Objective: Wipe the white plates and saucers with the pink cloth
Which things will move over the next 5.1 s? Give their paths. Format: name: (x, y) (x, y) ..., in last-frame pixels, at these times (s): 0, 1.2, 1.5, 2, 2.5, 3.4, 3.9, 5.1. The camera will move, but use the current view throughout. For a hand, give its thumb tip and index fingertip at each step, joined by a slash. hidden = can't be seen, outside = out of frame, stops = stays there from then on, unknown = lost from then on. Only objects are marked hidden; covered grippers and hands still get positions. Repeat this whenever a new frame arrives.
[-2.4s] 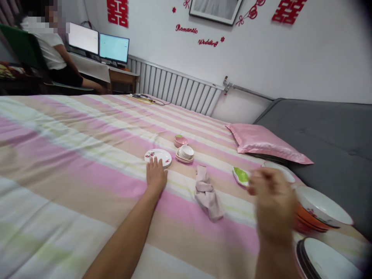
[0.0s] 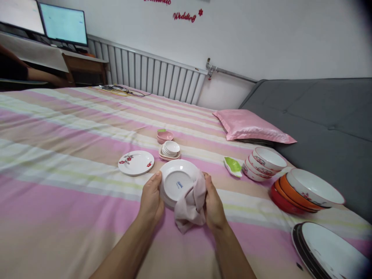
white plate with red flowers: (180, 184) (183, 198) (177, 183) (174, 174) (178, 173) (167, 174) (172, 176) (177, 181)
pink cloth: (191, 206) (191, 212) (186, 210) (177, 217) (184, 212) (187, 208) (190, 211) (212, 208)
left hand: (164, 171)/(167, 167) (181, 181)/(179, 195) (160, 170)/(164, 167) (157, 171)/(167, 165) (167, 169)/(179, 168) (162, 170)/(164, 163) (169, 174)/(170, 167) (165, 171)/(172, 166)
right hand: (210, 176)/(195, 174) (195, 185)/(193, 191) (198, 180)/(192, 180) (183, 189)/(181, 183) (193, 189)/(185, 181) (199, 181)/(192, 169) (200, 179)/(199, 179) (244, 174)/(247, 178)

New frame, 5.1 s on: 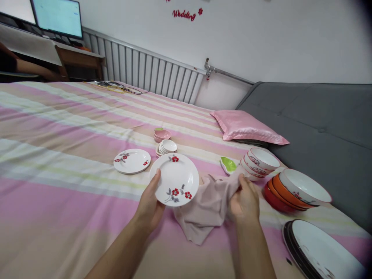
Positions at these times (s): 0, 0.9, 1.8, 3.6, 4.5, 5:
white plate with red flowers: (174, 180) (176, 182) (174, 181) (174, 241) (184, 175) (188, 184)
pink cloth: (208, 207) (195, 212) (196, 212) (179, 200) (193, 213) (196, 215)
left hand: (162, 170)/(169, 165) (165, 171)/(174, 168) (166, 172)/(171, 166) (168, 211)/(183, 214) (181, 183)/(173, 169) (181, 188)/(179, 171)
right hand: (240, 173)/(243, 177) (202, 176)/(201, 173) (195, 184)/(198, 177) (182, 204)/(185, 207) (200, 178)/(202, 182) (204, 178)/(205, 179)

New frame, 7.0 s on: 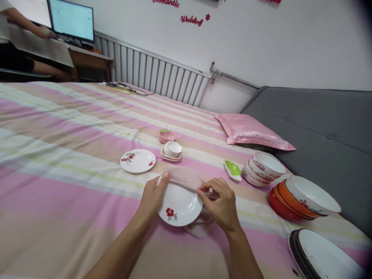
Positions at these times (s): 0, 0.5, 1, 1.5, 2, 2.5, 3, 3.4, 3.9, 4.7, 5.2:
white plate with red flowers: (180, 202) (177, 199) (176, 198) (172, 191) (187, 206) (188, 209) (192, 220) (192, 216) (185, 198) (198, 198) (192, 220)
pink cloth: (191, 186) (189, 187) (187, 186) (187, 188) (189, 181) (196, 189) (201, 199) (202, 198) (198, 198) (214, 195) (204, 202)
left hand: (170, 173)/(171, 187) (167, 173)/(168, 186) (165, 172)/(166, 186) (159, 170)/(163, 179) (179, 179)/(181, 192) (180, 180)/(180, 195) (191, 190)/(191, 201) (189, 185)/(188, 197) (175, 179)/(179, 183) (183, 181)/(185, 199) (193, 195)/(188, 207)
right hand: (198, 190)/(201, 193) (196, 196)/(198, 189) (202, 201)/(195, 199) (205, 183)/(209, 192) (199, 182)/(198, 175) (209, 181)/(212, 174) (195, 191)/(195, 191) (198, 186)/(198, 191) (200, 179)/(196, 183) (211, 178)/(209, 178) (199, 190)/(197, 192)

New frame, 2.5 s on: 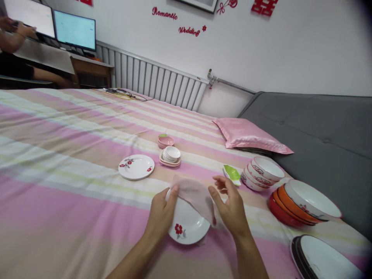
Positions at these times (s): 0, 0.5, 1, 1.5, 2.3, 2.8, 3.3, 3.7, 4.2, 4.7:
white plate with red flowers: (188, 217) (191, 229) (191, 224) (184, 205) (198, 206) (192, 229) (186, 206) (183, 201) (191, 212) (187, 214)
pink cloth: (196, 196) (201, 206) (202, 206) (198, 205) (214, 202) (204, 210) (201, 205) (195, 208) (207, 205) (201, 205)
left hand: (179, 187)/(180, 203) (191, 197)/(191, 209) (189, 192)/(188, 205) (174, 186)/(178, 190) (182, 189)/(184, 207) (192, 202)/(188, 215) (181, 188)/(180, 202) (172, 192)/(177, 205) (187, 191)/(188, 199) (185, 190)/(185, 205)
right hand: (208, 188)/(211, 180) (195, 198)/(195, 198) (198, 193)/(197, 198) (199, 186)/(196, 190) (211, 185)/(208, 185) (199, 198)/(197, 199) (202, 186)/(199, 186) (201, 193)/(198, 191) (204, 188)/(201, 187) (200, 188)/(197, 188)

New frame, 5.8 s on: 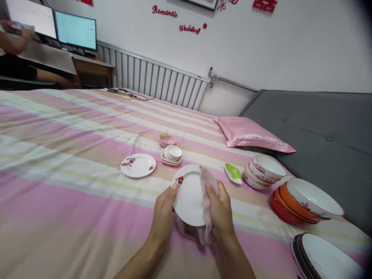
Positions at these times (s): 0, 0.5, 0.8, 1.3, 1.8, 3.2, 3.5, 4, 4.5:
white plate with red flowers: (193, 195) (191, 241) (190, 228) (181, 203) (182, 198) (182, 204) (180, 199) (194, 198) (190, 217)
pink cloth: (207, 203) (200, 212) (201, 208) (196, 203) (195, 203) (197, 201) (194, 204) (210, 202) (202, 203)
left hand: (177, 183)/(188, 187) (194, 205)/(193, 211) (191, 195)/(188, 209) (174, 181)/(179, 193) (171, 187)/(178, 190) (182, 185)/(178, 189) (175, 184)/(174, 187) (179, 182)/(185, 194) (188, 189)/(187, 200)
right hand: (208, 182)/(206, 180) (195, 203)/(192, 204) (195, 194)/(193, 195) (197, 186)/(194, 185) (199, 192)/(196, 185) (198, 185)/(196, 185) (198, 191)/(197, 188) (209, 182)/(208, 179) (199, 190)/(197, 188)

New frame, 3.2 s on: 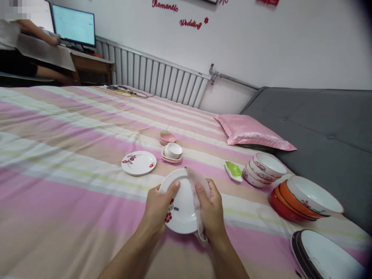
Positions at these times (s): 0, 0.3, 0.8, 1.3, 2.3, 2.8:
white plate with red flowers: (183, 201) (181, 196) (194, 194) (191, 213) (169, 186) (152, 176)
pink cloth: (198, 198) (195, 201) (211, 199) (203, 200) (187, 204) (185, 216)
left hand: (183, 182)/(179, 186) (176, 181)/(174, 184) (180, 179)/(186, 191) (189, 186)/(188, 197) (160, 174)/(159, 175) (142, 168)/(139, 167)
right hand: (199, 182)/(196, 182) (198, 188)/(198, 186) (209, 179)/(208, 176) (200, 187)/(198, 185) (185, 190)/(183, 184) (182, 201)/(184, 189)

